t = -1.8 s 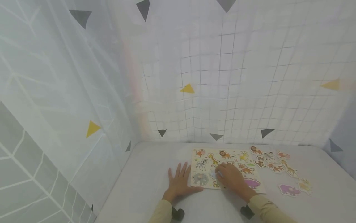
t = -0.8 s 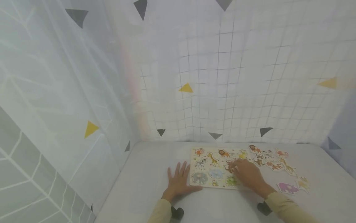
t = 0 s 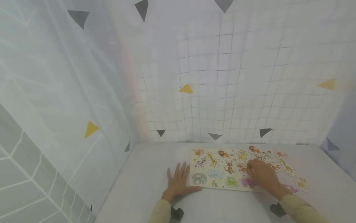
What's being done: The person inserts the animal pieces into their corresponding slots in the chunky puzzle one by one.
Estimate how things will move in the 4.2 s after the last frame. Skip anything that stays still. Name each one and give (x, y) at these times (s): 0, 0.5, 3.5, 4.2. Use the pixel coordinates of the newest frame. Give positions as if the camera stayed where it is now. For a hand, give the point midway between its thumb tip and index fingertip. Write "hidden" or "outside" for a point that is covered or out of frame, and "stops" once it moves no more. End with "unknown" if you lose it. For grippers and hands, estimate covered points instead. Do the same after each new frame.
purple hippo puzzle piece: (290, 188) hidden (277, 182) (271, 180)
right hand: (252, 169) (264, 174) (283, 182) (275, 179)

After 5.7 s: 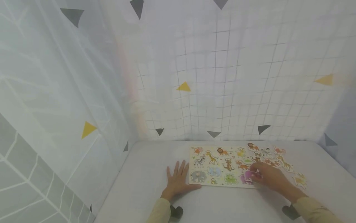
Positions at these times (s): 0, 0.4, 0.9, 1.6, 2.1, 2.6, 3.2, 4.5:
right hand: (254, 175) (252, 177) (250, 177) (250, 178) (250, 179) (249, 179) (254, 177) (289, 174)

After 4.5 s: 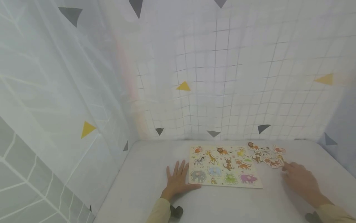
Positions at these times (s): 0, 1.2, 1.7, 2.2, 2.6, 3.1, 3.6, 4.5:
yellow bird puzzle piece: hidden (297, 177) (298, 178) (289, 176) (282, 174) (277, 172) (268, 167) (255, 158)
right hand: (289, 174) (306, 183) (307, 183) unknown

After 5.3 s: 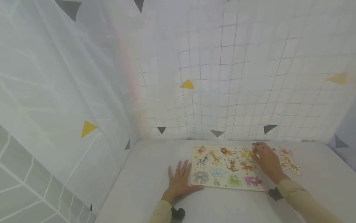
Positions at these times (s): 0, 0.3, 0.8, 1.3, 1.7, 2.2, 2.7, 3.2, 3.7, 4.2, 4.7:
yellow bird puzzle piece: (252, 155) (250, 153) (247, 152) stops
right hand: (256, 154) (254, 153) (251, 151) (251, 151) (252, 152) (252, 153) (251, 154) (251, 154) (252, 153) (268, 153) (279, 157)

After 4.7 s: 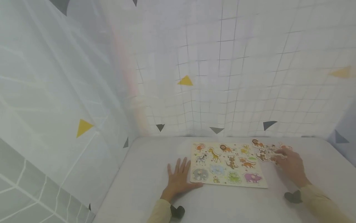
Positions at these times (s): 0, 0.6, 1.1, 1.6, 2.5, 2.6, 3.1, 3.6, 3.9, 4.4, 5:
orange tiger puzzle piece: (278, 161) (278, 161) (278, 161) (277, 161) (273, 156) (272, 155) (262, 156) (255, 157) (252, 158) (248, 160) (246, 162)
right hand: (279, 154) (289, 159) (286, 161) (286, 162) (279, 156) (278, 156) (266, 157) (261, 158) (258, 159) (254, 160) (252, 163)

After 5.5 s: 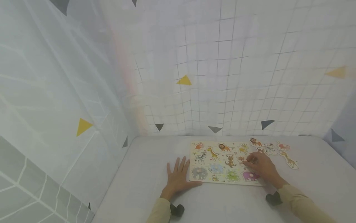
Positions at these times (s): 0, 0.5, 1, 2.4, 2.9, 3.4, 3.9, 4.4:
brown monkey puzzle piece: (260, 155) (260, 155) (260, 155) (260, 155) (261, 156) (260, 156) (258, 156) (252, 155)
right hand: (249, 163) (251, 161) (262, 156) (264, 154) (265, 155) (265, 155) (261, 155) (256, 153)

